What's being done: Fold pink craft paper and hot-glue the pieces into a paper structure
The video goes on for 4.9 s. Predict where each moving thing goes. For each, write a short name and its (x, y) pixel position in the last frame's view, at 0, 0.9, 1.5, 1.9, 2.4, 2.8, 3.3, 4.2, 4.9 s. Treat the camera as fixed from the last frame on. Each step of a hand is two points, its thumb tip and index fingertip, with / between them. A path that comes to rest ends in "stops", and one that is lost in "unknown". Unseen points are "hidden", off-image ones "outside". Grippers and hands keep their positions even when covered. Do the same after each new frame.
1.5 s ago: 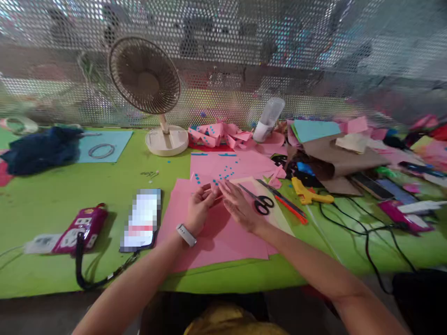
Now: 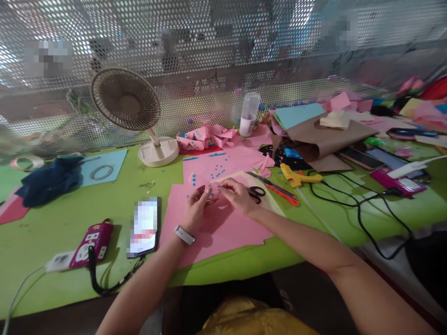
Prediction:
folded pink paper piece with blue dots: (213, 192) (226, 156) (243, 125) (232, 128) (221, 131) stops
pink paper sheet: (215, 221) (215, 221) (215, 221) (215, 221) (215, 211) (216, 216) (217, 213) stops
black scissors: (254, 194) (254, 194) (254, 194) (254, 194) (260, 178) (262, 185) stops
left hand: (212, 189)/(211, 189) (192, 182)/(200, 180) (201, 185)/(206, 188) (205, 186)/(211, 188) (237, 224)/(226, 194) (222, 225)/(203, 196) (232, 193)/(220, 174) (225, 230)/(218, 198) (219, 238)/(226, 225)
right hand: (218, 187)/(220, 191) (238, 159)/(237, 159) (253, 128)/(255, 133) unknown

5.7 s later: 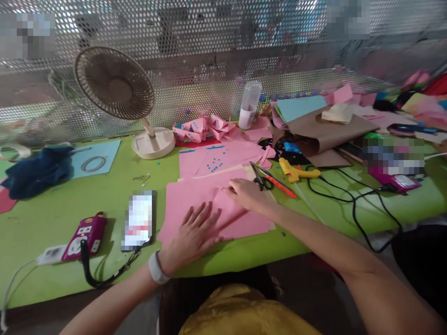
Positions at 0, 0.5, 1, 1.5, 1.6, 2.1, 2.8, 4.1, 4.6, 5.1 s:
pink paper sheet: (212, 208) (212, 204) (210, 200) (208, 204) (207, 203) stops
left hand: (220, 240)/(223, 212) (214, 233)/(217, 204) (212, 236)/(220, 211) (215, 243)/(216, 208) (214, 243)/(215, 207) (214, 244)/(213, 207) stops
right hand: (226, 189)/(230, 191) (228, 232)/(218, 204) (223, 226)/(216, 200) (222, 227)/(216, 202) (222, 227)/(215, 201) (220, 224)/(214, 200) (219, 220)/(214, 198) (208, 213)/(205, 190) stops

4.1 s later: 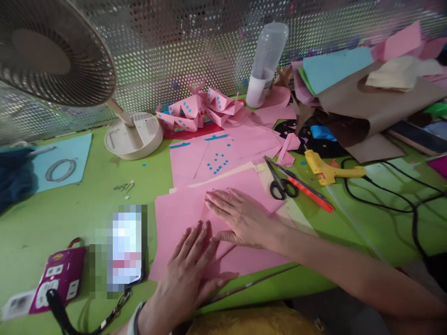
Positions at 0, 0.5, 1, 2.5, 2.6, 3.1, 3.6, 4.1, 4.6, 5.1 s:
pink paper sheet: (210, 219) (211, 217) (210, 218) (219, 216) (219, 216) (219, 214) (220, 214) (223, 214) (219, 217) (220, 217)
left hand: (223, 278)/(221, 236) (224, 279)/(222, 236) (223, 277)/(220, 236) (228, 236)/(227, 211) (228, 236)/(227, 210) (227, 236)/(227, 209) (228, 239)/(226, 211) (230, 242)/(226, 212) (232, 243)/(225, 210) (232, 245)/(224, 211)
right hand: (213, 240)/(207, 203) (212, 239)/(208, 203) (213, 237)/(207, 202) (246, 258)/(239, 213) (248, 258)/(240, 213) (255, 263)/(245, 215) (254, 263)/(243, 218) (254, 261)/(243, 218) (252, 259)/(243, 218) (249, 256)/(242, 217)

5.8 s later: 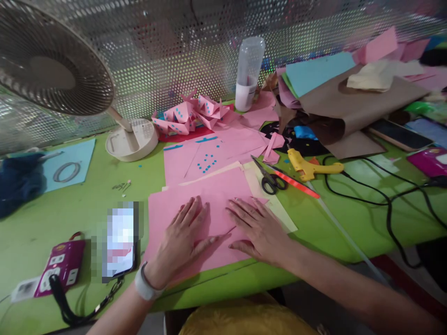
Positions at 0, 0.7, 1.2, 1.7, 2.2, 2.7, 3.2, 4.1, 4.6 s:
pink paper sheet: (204, 210) (201, 205) (203, 206) (203, 210) (204, 211) (203, 212) (203, 216) (202, 225) (195, 226)
left hand: (215, 238)/(209, 205) (214, 237)/(212, 205) (214, 237)/(210, 205) (214, 237)/(209, 206) (215, 238)/(206, 204) (216, 239)/(206, 205) (217, 241)/(208, 207) (224, 274)/(214, 227) (212, 323)/(195, 265)

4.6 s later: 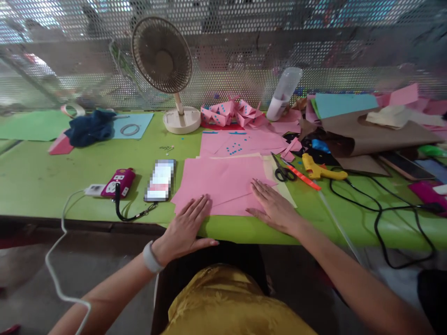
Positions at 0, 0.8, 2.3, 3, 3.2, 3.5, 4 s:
pink paper sheet: (220, 181) (214, 178) (220, 182) (223, 153) (226, 180) (228, 191) (229, 194)
left hand: (217, 245)/(216, 202) (206, 248)/(204, 205) (205, 245)/(206, 206) (200, 174)/(197, 161) (192, 179)/(200, 170) (198, 195)/(215, 192) (194, 220)/(210, 201)
right hand: (248, 211)/(250, 183) (242, 182)/(242, 166) (228, 175)/(235, 172) (255, 151)/(257, 146) (271, 156)/(269, 155) (257, 188)/(248, 190) (258, 214)/(242, 195)

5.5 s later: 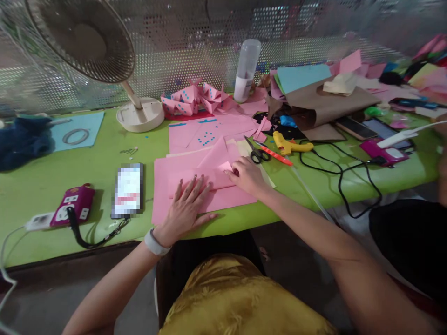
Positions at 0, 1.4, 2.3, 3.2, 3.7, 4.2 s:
left hand: (218, 216)/(216, 184) (187, 211)/(182, 181) (208, 219)/(209, 188) unknown
right hand: (226, 170)/(232, 174) (223, 204)/(213, 184) (225, 194)/(218, 177) (208, 213)/(203, 187) (244, 193)/(242, 175) (229, 159)/(227, 160)

